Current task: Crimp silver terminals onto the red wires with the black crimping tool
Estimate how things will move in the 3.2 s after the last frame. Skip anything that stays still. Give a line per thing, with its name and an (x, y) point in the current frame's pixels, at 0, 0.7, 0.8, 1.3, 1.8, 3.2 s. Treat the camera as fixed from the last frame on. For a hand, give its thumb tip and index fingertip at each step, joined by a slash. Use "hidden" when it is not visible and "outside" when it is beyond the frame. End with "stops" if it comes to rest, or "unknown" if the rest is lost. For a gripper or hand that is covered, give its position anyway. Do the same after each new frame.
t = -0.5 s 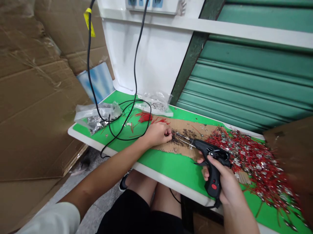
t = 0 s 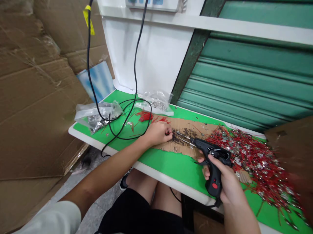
black pistol-grip crimping tool: (214, 161) (214, 160) (214, 160) (213, 160) (214, 160) (220, 163)
right hand: (207, 155)/(200, 152) (206, 155)/(200, 152) (206, 156)/(200, 153) (206, 155)/(200, 153) (207, 155)/(200, 153) (215, 159)/(206, 155)

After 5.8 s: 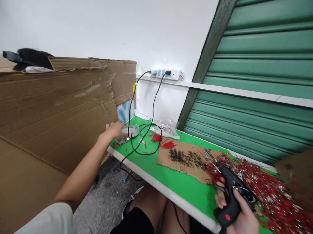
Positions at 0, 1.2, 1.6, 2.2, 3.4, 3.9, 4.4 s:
clear plastic bag of silver terminals: hidden (123, 135) (122, 134) (122, 134) hidden (107, 149) (93, 174)

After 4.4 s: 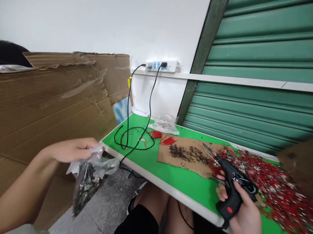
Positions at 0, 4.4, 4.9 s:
clear plastic bag of silver terminals: (89, 178) (148, 144) (149, 146)
left hand: (99, 139)/(95, 147) (160, 145)/(155, 136) (159, 145)/(157, 141)

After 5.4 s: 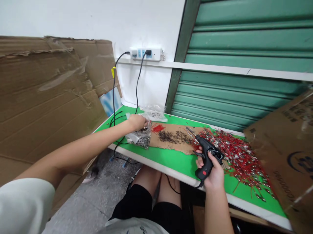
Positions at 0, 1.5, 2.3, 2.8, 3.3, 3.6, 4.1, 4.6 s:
handful of loose silver terminals: hidden (181, 137) (179, 137) (178, 137) (179, 137) (179, 137) (172, 134) (172, 134)

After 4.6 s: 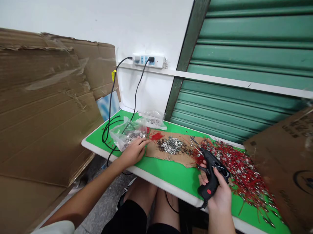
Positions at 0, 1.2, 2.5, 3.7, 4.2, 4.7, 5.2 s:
black pistol-grip crimping tool: (213, 168) (210, 166) (210, 167) (208, 167) (197, 165) (193, 167) (192, 168)
left hand: (144, 148)/(152, 142) (167, 148)/(167, 148) (174, 156)/(174, 146) (157, 150)/(158, 151) (156, 151)/(156, 152) stops
right hand: (213, 168)/(207, 163) (210, 166)/(203, 160) (211, 167)/(204, 162) (208, 166)/(201, 161) (192, 164)/(188, 163) (187, 166)/(182, 168) (185, 166)/(182, 173)

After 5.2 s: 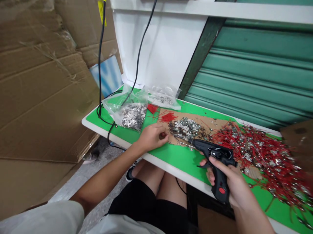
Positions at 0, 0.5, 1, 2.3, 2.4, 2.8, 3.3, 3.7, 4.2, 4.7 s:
black pistol-grip crimping tool: (217, 159) (217, 159) (217, 160) (231, 161) (232, 161) (245, 165) (270, 172) (268, 171) (254, 169) (248, 166)
left hand: (167, 136)/(165, 138) (167, 135)/(166, 136) (167, 135)/(166, 136) (168, 135)/(167, 136) (168, 135)/(167, 136) (168, 135)/(166, 135) (180, 128)/(179, 129) (195, 130)/(191, 128) (167, 118)/(167, 120) (173, 128)/(173, 129)
right hand: (207, 156)/(201, 163) (207, 157)/(203, 156) (207, 156)/(199, 159) (226, 157)/(215, 153) (231, 159)/(220, 153) (247, 164)/(231, 156) (278, 179)/(256, 162) (276, 180)/(253, 162) (258, 172)/(242, 158) (249, 168)/(236, 157)

